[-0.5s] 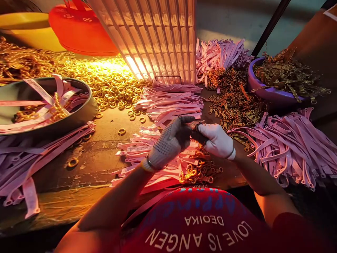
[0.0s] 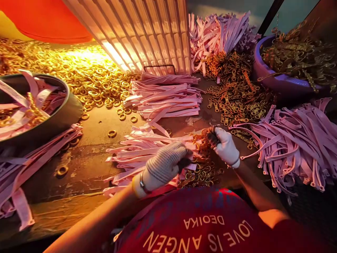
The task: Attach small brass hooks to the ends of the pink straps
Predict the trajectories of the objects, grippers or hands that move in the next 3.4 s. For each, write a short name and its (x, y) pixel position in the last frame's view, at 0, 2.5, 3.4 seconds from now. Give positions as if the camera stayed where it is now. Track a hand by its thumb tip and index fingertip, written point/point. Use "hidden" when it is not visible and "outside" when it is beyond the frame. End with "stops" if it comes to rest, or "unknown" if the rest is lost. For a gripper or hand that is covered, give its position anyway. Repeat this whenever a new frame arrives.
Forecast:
small brass hooks: (210, 138) (184, 130) (187, 134)
left hand: (190, 156)/(192, 153) (177, 128)/(175, 135) (180, 138)/(182, 141)
right hand: (206, 140)/(205, 142) (195, 142)/(188, 137) (197, 139)/(193, 131)

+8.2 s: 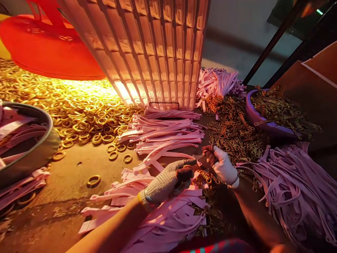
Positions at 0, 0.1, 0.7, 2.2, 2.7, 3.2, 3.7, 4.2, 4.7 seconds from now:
small brass hooks: (205, 156) (195, 164) (198, 168) (198, 169) (195, 173) (207, 165) (193, 171) (192, 172) (205, 163)
left hand: (194, 169)/(198, 165) (197, 172)/(199, 168) (195, 168)/(196, 170) (196, 169)/(189, 179) (192, 164)/(194, 172) (196, 167)/(196, 166) (193, 173)/(186, 179) (192, 178)/(188, 182) (192, 170)/(192, 169)
right hand: (210, 153)/(204, 148) (192, 170)/(186, 164) (195, 166)/(193, 160) (202, 174)/(191, 165) (199, 179)/(194, 171) (208, 165)/(203, 157) (199, 178)/(195, 172) (201, 179)/(194, 175) (207, 156)/(205, 156)

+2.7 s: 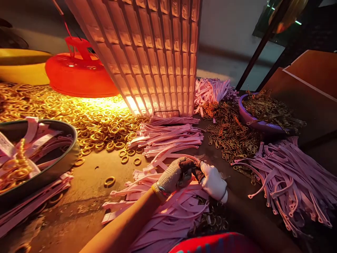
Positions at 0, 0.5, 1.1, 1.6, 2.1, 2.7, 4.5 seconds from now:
small brass hooks: (196, 169) (207, 161) (195, 167) (194, 169) (205, 161) hidden hidden
left hand: (194, 160)/(195, 167) (198, 165)/(198, 165) (194, 168)/(189, 174) (194, 173)/(191, 178) (193, 165)/(194, 166) (194, 166)/(199, 160) (188, 159)/(189, 162)
right hand: (201, 174)/(196, 168) (208, 161)/(203, 155) (200, 174)/(196, 169) (202, 175)/(196, 172) (206, 154)/(205, 154) (207, 148)/(204, 149) (200, 149)/(197, 147)

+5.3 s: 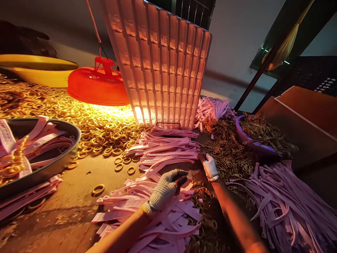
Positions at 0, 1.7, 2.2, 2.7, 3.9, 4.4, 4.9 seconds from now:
small brass hooks: hidden hidden hidden hidden (228, 161) (198, 186) (197, 180)
left hand: (188, 176)/(188, 175) (186, 175)/(183, 185) (190, 186)/(182, 194) (191, 187)/(187, 193) (186, 181)/(190, 177) unknown
right hand: (198, 156)/(197, 155) (194, 189)/(190, 186) (191, 189)/(189, 186) (196, 190)/(191, 183) (229, 163)/(226, 162) (203, 188)/(193, 175) (194, 176)/(195, 167)

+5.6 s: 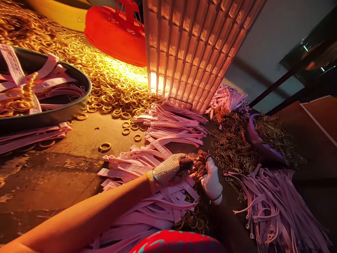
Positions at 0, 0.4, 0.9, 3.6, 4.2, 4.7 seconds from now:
bunch of brass rings: (183, 171) (181, 169) (179, 167) (176, 160) (180, 164) (179, 166)
small brass hooks: (199, 166) (196, 165) (203, 148) hidden hidden hidden
left hand: (196, 160)/(191, 169) (199, 168)/(192, 171) (194, 155)/(186, 163) (182, 151)/(186, 150) (187, 159)/(190, 154) (192, 160)/(194, 157)
right hand: (197, 169)/(196, 156) (200, 174)/(192, 162) (201, 148)/(198, 144) (210, 156)/(210, 157) (221, 162)/(217, 160) (184, 174)/(175, 169)

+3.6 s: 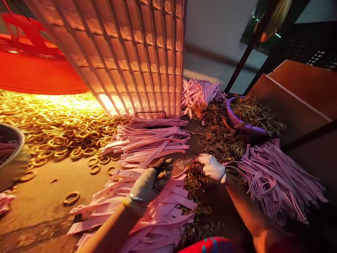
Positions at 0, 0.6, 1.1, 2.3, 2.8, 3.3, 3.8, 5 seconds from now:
bunch of brass rings: (162, 177) (167, 179) (164, 183) (166, 187) hidden hidden hidden hidden
left hand: (166, 164)/(170, 162) (173, 171)/(176, 164) (177, 171)/(178, 167) (178, 172)/(171, 181) (178, 163)/(173, 175) (184, 144)/(182, 150) (185, 148)/(180, 149) (180, 173)/(175, 176)
right hand: (199, 156)/(200, 156) (214, 156)/(210, 156) (175, 187)/(164, 187) (189, 179)/(181, 175) (186, 169)/(182, 167) (188, 158)/(186, 153) (194, 152)/(189, 149) (185, 173)/(180, 168)

